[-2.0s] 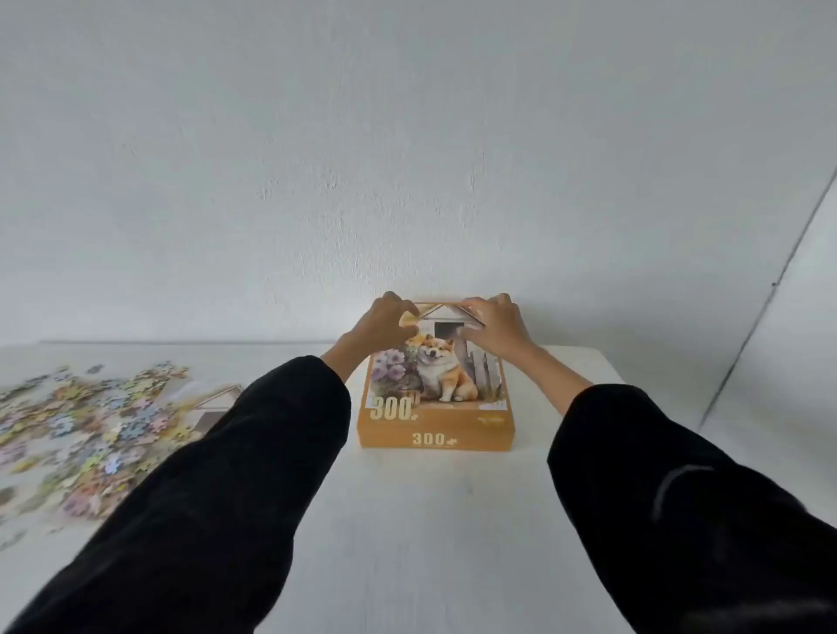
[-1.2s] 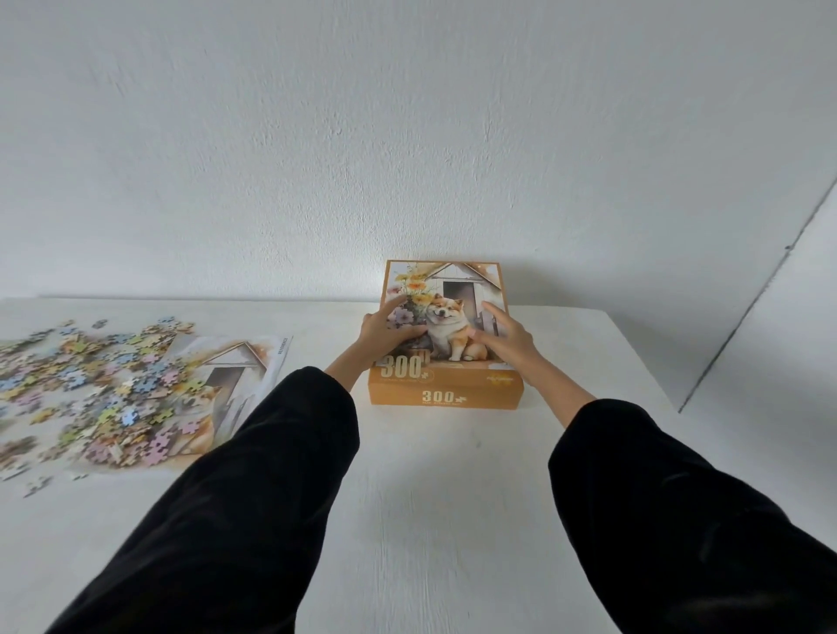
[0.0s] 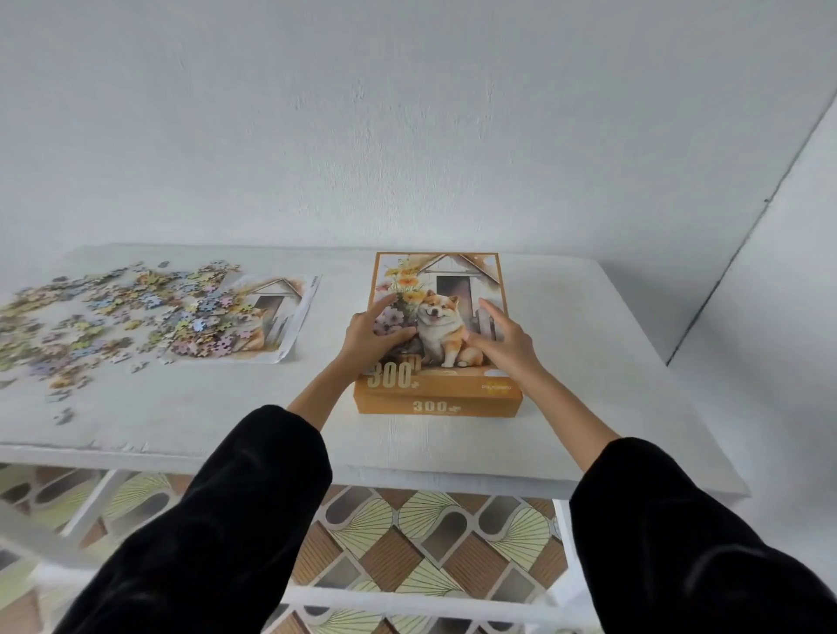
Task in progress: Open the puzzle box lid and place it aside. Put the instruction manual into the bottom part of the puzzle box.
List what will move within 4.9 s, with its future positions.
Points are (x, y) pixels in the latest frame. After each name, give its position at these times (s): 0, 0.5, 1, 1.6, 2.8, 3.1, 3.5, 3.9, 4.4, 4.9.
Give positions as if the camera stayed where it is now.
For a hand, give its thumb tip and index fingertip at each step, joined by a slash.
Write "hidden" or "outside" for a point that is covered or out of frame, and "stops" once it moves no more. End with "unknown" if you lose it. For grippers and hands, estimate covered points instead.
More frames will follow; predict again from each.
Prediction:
orange puzzle box lid with dog picture: (438, 329) (447, 311) (496, 273) (556, 280) (534, 292) (541, 288) (562, 275) stops
white puzzle box bottom: hidden (438, 328) (438, 328) (438, 328) (438, 328) (438, 328) (438, 328) (437, 330) (443, 295) (448, 257)
left hand: (414, 328)/(395, 294) (404, 289)/(392, 269) (458, 242)/(445, 224) (547, 246)/(532, 229) (538, 260)/(522, 244) (521, 250)/(511, 235) (458, 257)/(450, 245) (402, 325)/(397, 302) (404, 286)/(406, 273) (414, 245)/(417, 235)
right hand: (459, 329)/(478, 298) (462, 300)/(478, 276) (517, 253)/(528, 234) (601, 247)/(604, 232) (581, 263)/(585, 250) (569, 238)/(570, 222) (501, 254)/(501, 235) (467, 324)/(470, 303) (475, 293)/(477, 277) (470, 253)/(478, 239)

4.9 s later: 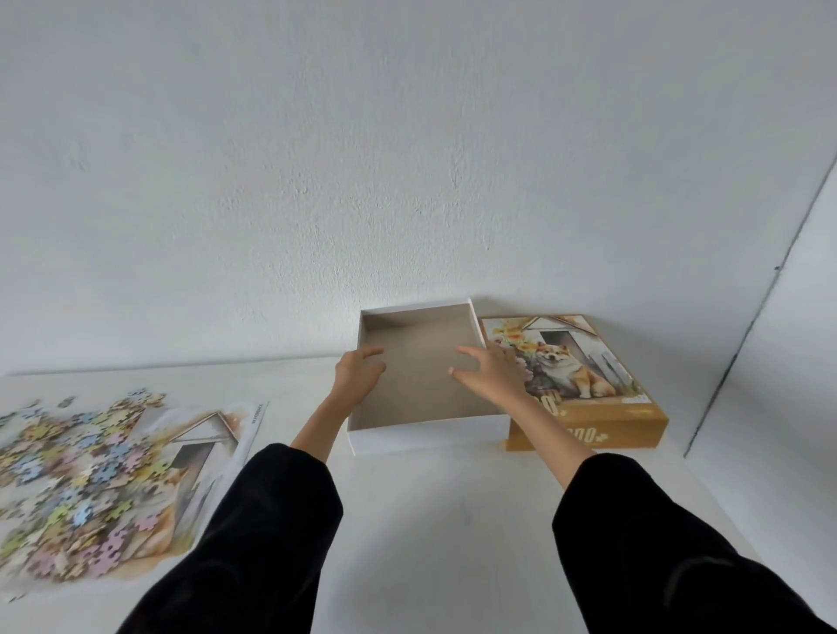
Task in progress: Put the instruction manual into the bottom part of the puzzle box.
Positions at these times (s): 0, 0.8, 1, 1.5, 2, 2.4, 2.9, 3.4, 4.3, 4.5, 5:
paper reference sheet with dog picture: (150, 486) (150, 486) (150, 486) (150, 486) (150, 486) (160, 497) (164, 496) (149, 483) (84, 376) (111, 346) (323, 291)
left hand: (379, 363)/(382, 346) (389, 375)/(387, 353) (375, 372)/(372, 347) (205, 401)/(210, 376) (134, 468)/(134, 439) (142, 449)/(142, 426) (129, 430)/(136, 414) (114, 427)/(120, 387) (97, 396)/(50, 340) (129, 354)/(82, 297) (317, 292)/(284, 244)
right hand: (450, 368)/(458, 345) (452, 386)/(456, 357) (438, 376)/(440, 346) (265, 404)/(273, 373) (190, 463)/(219, 424) (197, 454)/(204, 430) (196, 456)/(206, 425) (196, 451)/(202, 409) (182, 354)/(151, 319) (212, 347)/(184, 299) (404, 290)/(388, 241)

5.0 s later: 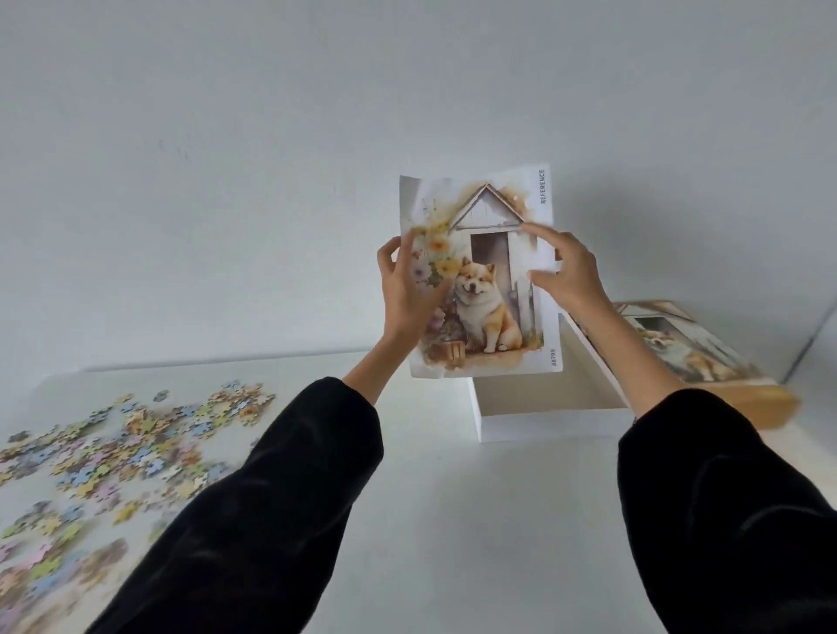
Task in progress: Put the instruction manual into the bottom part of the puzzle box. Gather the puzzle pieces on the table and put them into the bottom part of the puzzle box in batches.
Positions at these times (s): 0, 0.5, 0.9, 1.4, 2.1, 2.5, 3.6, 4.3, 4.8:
paper reference sheet with dog picture: (481, 275) (533, 355) (534, 371) (527, 384) (525, 389) (527, 387) (559, 356) stops
pile of colorful puzzle pieces: (111, 477) (111, 477) (111, 477) (111, 477) (111, 477) (111, 477) (111, 477) (144, 486) (151, 485)
left hand: (450, 278)/(415, 230) (523, 362)/(489, 322) (523, 375)/(497, 353) (508, 348)/(497, 339) (514, 354)/(502, 339) (513, 340)/(504, 331) (198, 444)/(207, 429) (191, 469)/(201, 451) (179, 449)/(192, 439)
right hand: (535, 275)/(519, 226) (581, 357)/(573, 318) (570, 375)/(571, 360) (537, 347)/(527, 324) (536, 350)/(524, 334) (540, 339)/(533, 327) (262, 445)/(263, 422) (258, 468)/(263, 441) (267, 458)/(285, 434)

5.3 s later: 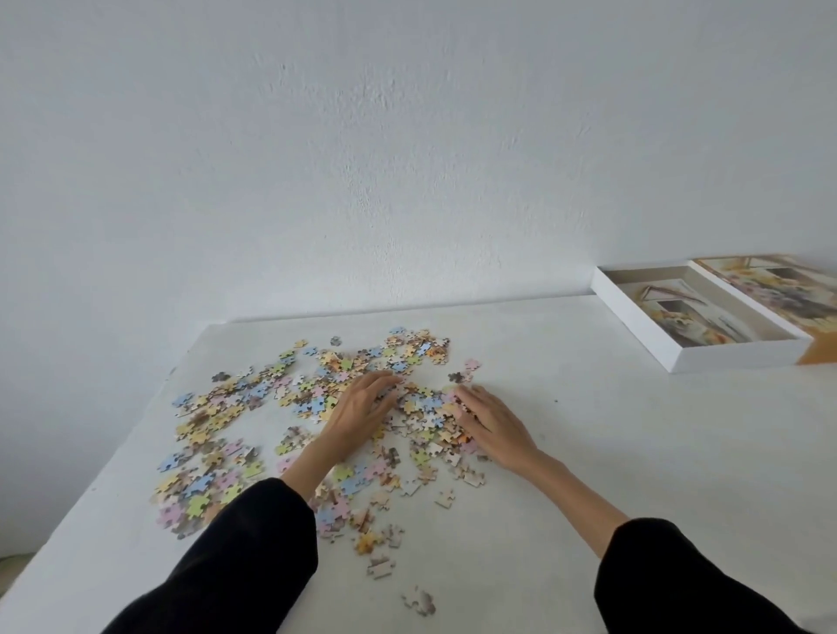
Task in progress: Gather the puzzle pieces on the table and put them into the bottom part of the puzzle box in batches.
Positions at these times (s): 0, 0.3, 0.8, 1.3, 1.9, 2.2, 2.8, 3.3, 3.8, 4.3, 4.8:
pile of colorful puzzle pieces: (333, 425) (339, 427) (350, 431) (355, 434) (368, 437) (368, 447) (379, 463) (383, 465) (387, 472) (387, 459) (373, 428)
left hand: (397, 390)/(401, 376) (400, 389)/(401, 378) (381, 377)/(383, 365) (183, 400)/(177, 393) (257, 391)/(264, 374) (221, 366)/(219, 362) (281, 343)/(292, 337) (307, 340)/(324, 337) (341, 342)/(353, 335) (351, 360)/(362, 356) (325, 406)/(330, 385)
right hand: (456, 411)/(453, 384) (479, 368)/(477, 354) (448, 384)/(441, 364) (436, 381)/(433, 363) (439, 374)/(433, 360) (430, 336)/(432, 321) (400, 329)/(401, 320) (395, 336)/(384, 332) (382, 346)/(374, 334) (376, 360)/(372, 343) (394, 445)/(399, 402)

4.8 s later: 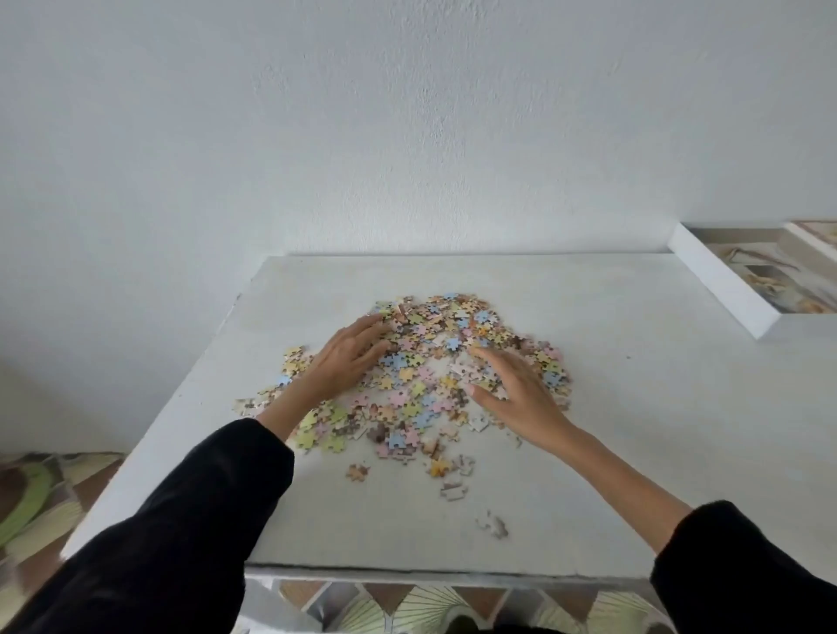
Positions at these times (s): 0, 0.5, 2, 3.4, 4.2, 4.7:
pile of colorful puzzle pieces: (418, 373) (421, 377) (409, 372) (425, 366) (434, 362) (425, 362)
left hand: (395, 341)/(393, 323) (388, 349)/(391, 327) (308, 336)/(314, 327) (392, 449)/(367, 372) (364, 353)/(345, 333) (392, 354)/(364, 317)
right hand: (465, 385)/(469, 344) (438, 502)/(463, 410) (416, 362)/(424, 324) (423, 356)/(414, 331) (418, 420)/(419, 350) (477, 350)/(483, 307)

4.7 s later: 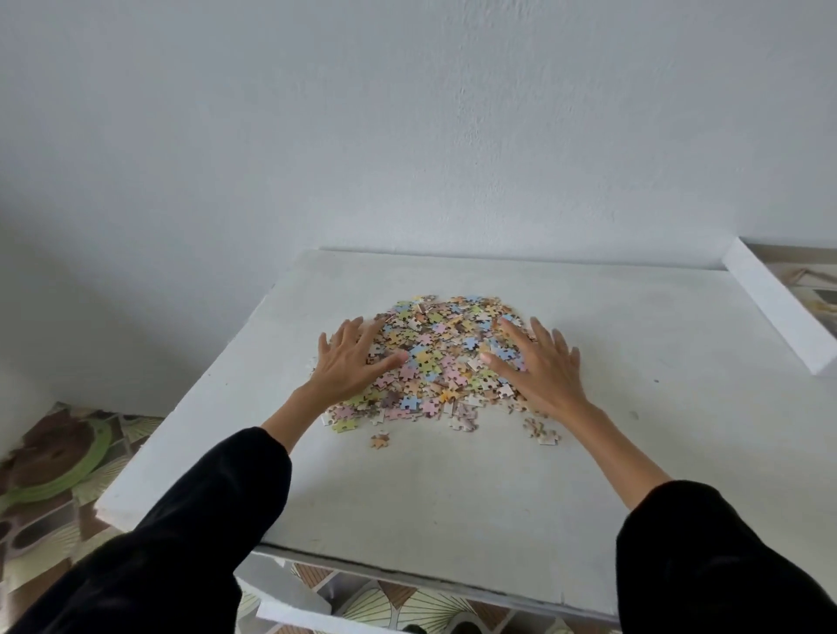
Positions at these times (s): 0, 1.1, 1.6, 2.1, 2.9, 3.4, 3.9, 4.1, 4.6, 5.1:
pile of colorful puzzle pieces: (442, 363) (426, 360) (426, 360) (426, 360) (426, 360) (426, 360) (426, 360) (426, 360) (426, 360) (417, 363)
handful of puzzle pieces: hidden (417, 345) (534, 301) (784, 276) outside outside outside outside outside hidden
handful of puzzle pieces: hidden (512, 341) (617, 283) (800, 240) outside (833, 304) stops
left hand: (404, 353)/(385, 313) (436, 343)/(431, 341) (551, 304)/(550, 296) (793, 279)/(786, 276) outside outside outside outside/(826, 286) (592, 327)/(583, 332) (462, 400)/(436, 326)
right hand: (488, 357)/(504, 313) (486, 344)/(488, 326) (600, 286)/(599, 276) (808, 243)/(804, 232) outside outside outside (826, 245)/(809, 236) (622, 318)/(605, 300) (507, 424)/(501, 334)

